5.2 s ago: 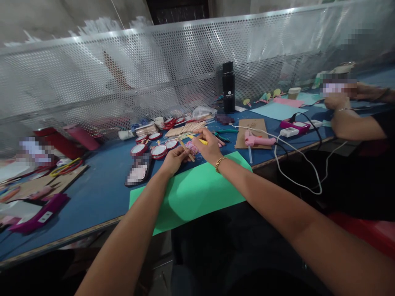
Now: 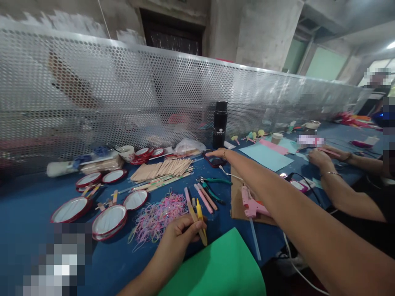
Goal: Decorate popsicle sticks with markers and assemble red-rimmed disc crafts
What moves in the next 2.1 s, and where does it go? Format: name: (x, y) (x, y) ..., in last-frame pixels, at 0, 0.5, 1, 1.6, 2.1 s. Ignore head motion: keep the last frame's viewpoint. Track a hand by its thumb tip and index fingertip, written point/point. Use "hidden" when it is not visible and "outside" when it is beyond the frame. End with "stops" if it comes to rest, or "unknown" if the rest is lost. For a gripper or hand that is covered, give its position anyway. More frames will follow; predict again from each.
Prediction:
yellow marker: (200, 215) (200, 213) (198, 216) (179, 197) (188, 193)
wooden popsicle stick: (196, 223) (196, 222) (195, 223) (172, 209) (175, 206)
left hand: (208, 222)/(208, 227) (206, 220)/(206, 226) (206, 222)/(205, 227) (183, 207)/(186, 209) (185, 209)/(188, 209)
right hand: (210, 152)/(212, 151) (215, 155)/(216, 152) (213, 157)/(215, 154) (185, 197)/(178, 200) (192, 195)/(192, 189)

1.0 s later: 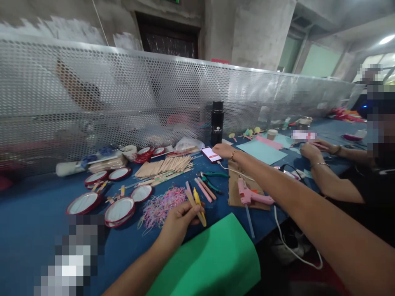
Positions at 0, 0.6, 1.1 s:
yellow marker: (198, 202) (181, 188) (189, 184)
wooden popsicle stick: (196, 208) (175, 197) (177, 194)
left hand: (205, 206)/(204, 212) (185, 195)/(188, 197) (186, 196)/(189, 197)
right hand: (211, 153)/(213, 150) (186, 188)/(180, 191) (193, 185)/(192, 180)

